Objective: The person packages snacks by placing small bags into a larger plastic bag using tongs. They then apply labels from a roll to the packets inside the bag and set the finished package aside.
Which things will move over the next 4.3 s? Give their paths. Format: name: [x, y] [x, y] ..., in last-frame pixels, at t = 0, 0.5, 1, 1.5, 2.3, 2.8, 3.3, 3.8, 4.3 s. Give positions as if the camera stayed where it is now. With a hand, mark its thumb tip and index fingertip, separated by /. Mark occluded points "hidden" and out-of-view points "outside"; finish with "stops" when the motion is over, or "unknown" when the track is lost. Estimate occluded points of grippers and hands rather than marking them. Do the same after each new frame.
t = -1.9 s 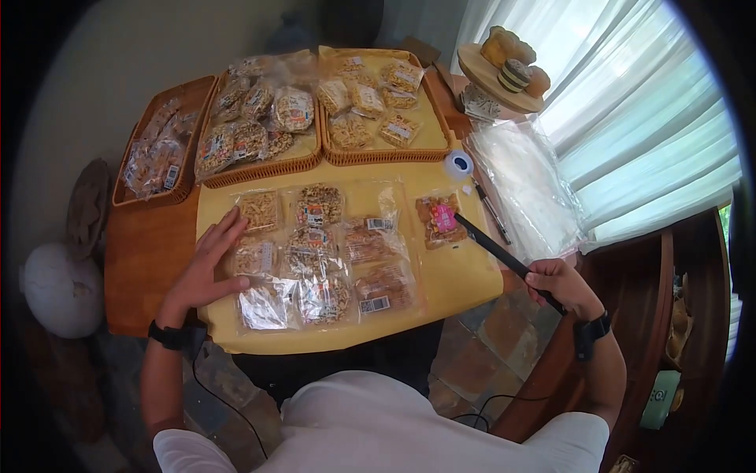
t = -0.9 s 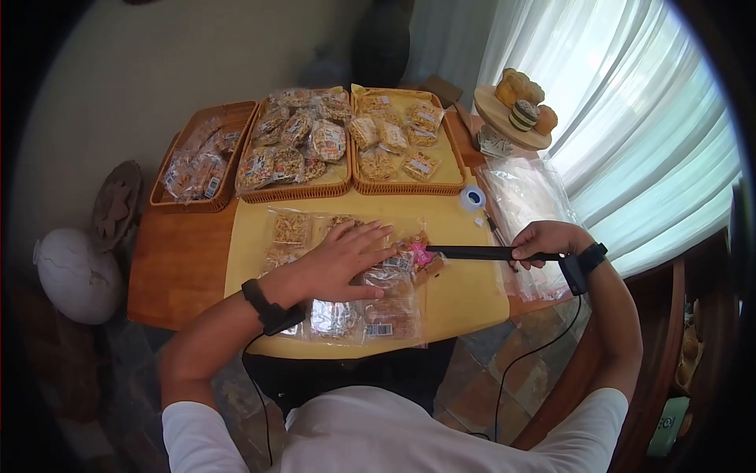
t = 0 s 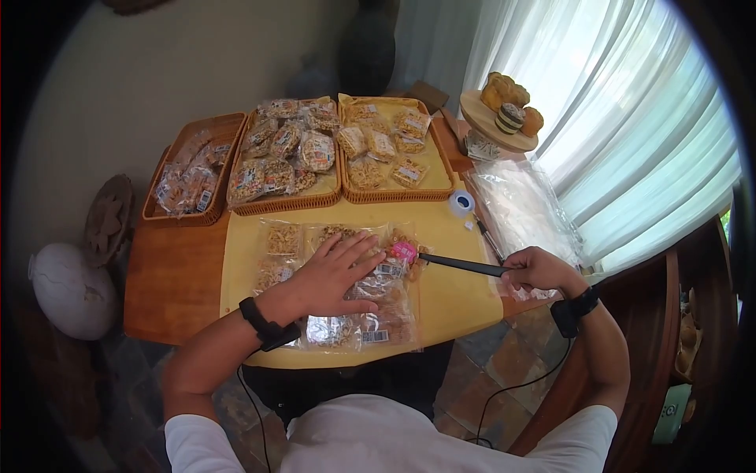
black tongs: [482, 268] [483, 235] [467, 239] [486, 276] [477, 248] [481, 238] [475, 249] [468, 250] [463, 257]
snack packet with pink label: [403, 254] [404, 245] [393, 245] [408, 269] [402, 255] [411, 257] [401, 248] [392, 246] [391, 250]
right hand: [504, 278]/[509, 285] [504, 243]/[511, 246] [489, 246]/[496, 254] [510, 280]/[514, 289] [501, 253]/[507, 258] [508, 237]/[516, 238] [499, 256]/[506, 263] [490, 255]/[499, 261] [484, 264]/[490, 268]

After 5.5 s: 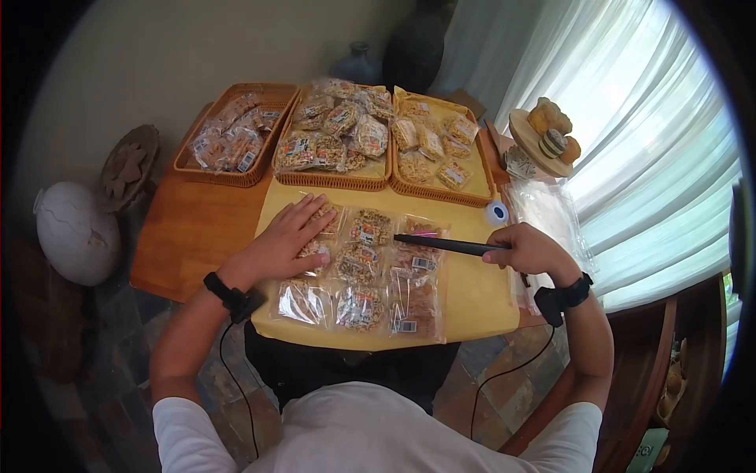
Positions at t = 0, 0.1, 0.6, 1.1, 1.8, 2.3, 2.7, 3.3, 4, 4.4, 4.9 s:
black tongs: [462, 247] [463, 235] [485, 237] [455, 229] [476, 225] [458, 225] [491, 261] [482, 256] stops
large clear plastic bag of snack packets: [359, 267] [358, 268] [364, 266] [366, 268] [366, 268] [365, 268] [367, 268] [364, 267] [354, 266] [335, 264] [337, 266]
left hand: [326, 260]/[332, 213] [326, 259]/[333, 213] [356, 274]/[369, 229] [382, 273]/[389, 226] [419, 270]/[425, 216] [413, 275]/[422, 224] [365, 260]/[366, 212] [367, 307]/[374, 254] [360, 323]/[375, 270] [358, 317]/[370, 261] [387, 312]/[395, 259]
right hand: [484, 254]/[491, 254] [493, 248]/[500, 249] [479, 260]/[488, 271] [442, 253]/[453, 264] [451, 249]/[449, 245] [444, 252]/[437, 241] [483, 277]/[495, 280] [491, 213]/[504, 207] [434, 258]/[442, 264] [423, 246]/[431, 248] [417, 255]/[423, 262]

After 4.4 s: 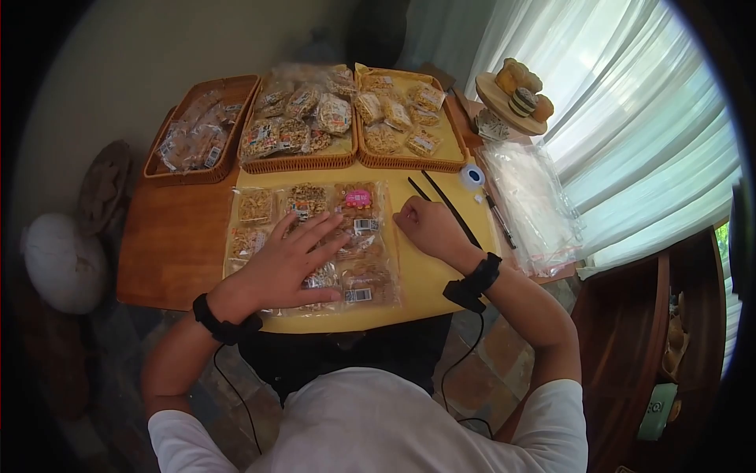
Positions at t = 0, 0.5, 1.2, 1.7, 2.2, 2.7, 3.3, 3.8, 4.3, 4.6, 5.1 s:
roll of white labels: [471, 176] [471, 176] [471, 176] [471, 176] [471, 176] [470, 175] [440, 251] [441, 241] [434, 246] [437, 241] [453, 237]
left hand: [338, 296]/[344, 237] [367, 288]/[369, 232] [374, 276]/[377, 217] [373, 252]/[391, 210] [366, 251]/[385, 215] [374, 240]/[395, 211] [422, 257]/[438, 243] [431, 246]/[442, 231] [427, 251]/[435, 234] [413, 243]/[425, 225] [436, 234]/[447, 205]
right hand: [398, 216]/[407, 218] [393, 227]/[401, 234] [390, 229]/[399, 230] [378, 285]/[381, 250] [439, 239]/[438, 224] [472, 188]/[476, 178] [452, 259]/[448, 245] [459, 235]/[452, 242] [437, 255]/[447, 238] [443, 253]/[448, 239] [459, 237]/[461, 240]

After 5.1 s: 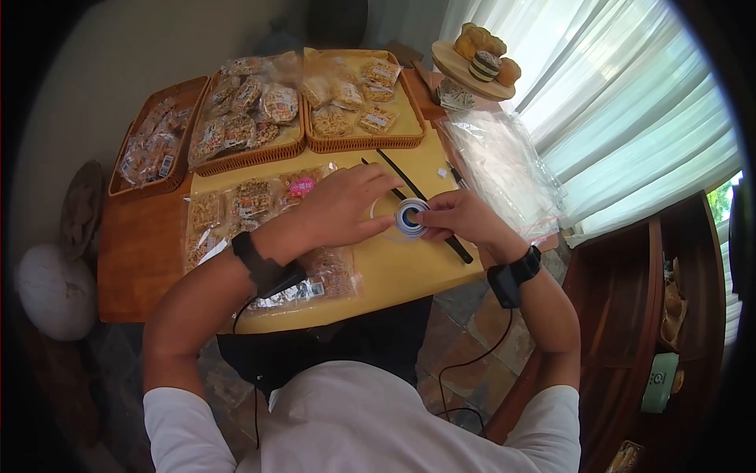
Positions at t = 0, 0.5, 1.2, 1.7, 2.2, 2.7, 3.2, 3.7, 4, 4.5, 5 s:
roll of white labels: [411, 218] [409, 211] [366, 185] stops
black pen: [458, 180] [458, 180] [458, 180] [458, 180] [458, 180] [455, 182] [474, 223] [428, 235] [430, 232] [423, 229] [423, 226]
left hand: [387, 217]/[397, 184] [397, 219]/[413, 193] [350, 185]/[366, 178] [357, 183]/[369, 179] [371, 262]/[393, 240] [384, 284]/[399, 250] [378, 287]/[398, 260] stops
right hand: [418, 217]/[422, 220] [417, 231]/[417, 209] [414, 254]/[416, 237] [410, 259]/[409, 244] [416, 260]/[409, 242] [457, 185]/[459, 169] [462, 216]/[450, 214] [411, 246]/[416, 248] [407, 247]/[421, 251] stops

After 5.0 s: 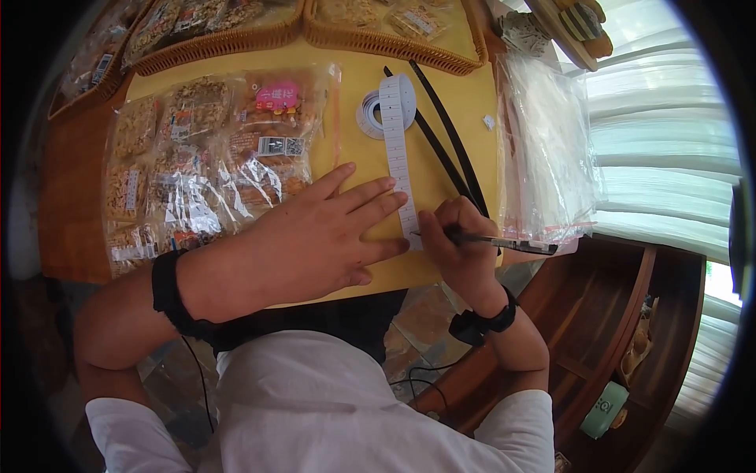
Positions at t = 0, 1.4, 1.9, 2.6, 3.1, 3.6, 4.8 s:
black pen: [490, 241] [485, 213] [484, 211] [483, 198] [489, 181] [480, 180] [480, 172]
right hand: [418, 215]/[438, 232] [415, 189]/[437, 207] [418, 189]/[437, 208] [413, 177]/[434, 197] [422, 166]/[439, 185] [410, 165]/[435, 185] [413, 154]/[433, 176]

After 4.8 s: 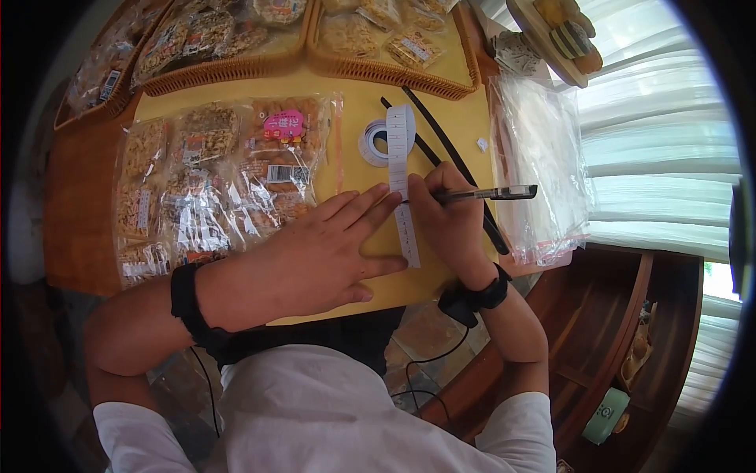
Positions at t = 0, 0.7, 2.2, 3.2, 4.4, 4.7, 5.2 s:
roll of white labels: [385, 141] [385, 141] [393, 144] [395, 144] [365, 145] stops
black pen: [472, 195] [470, 189] [468, 196] [493, 153] stops
left hand: [365, 295]/[404, 265] [369, 297]/[403, 266] [401, 262]/[390, 249] [406, 242]/[404, 231] [262, 254]/[279, 198] [229, 258]/[248, 199] [161, 217]/[161, 175]
right hand: [410, 179]/[429, 200] [408, 171]/[425, 190] [425, 227]/[409, 231] [425, 246]/[432, 238] [328, 187]/[321, 181] [295, 188]/[284, 182] [286, 224]/[274, 209]

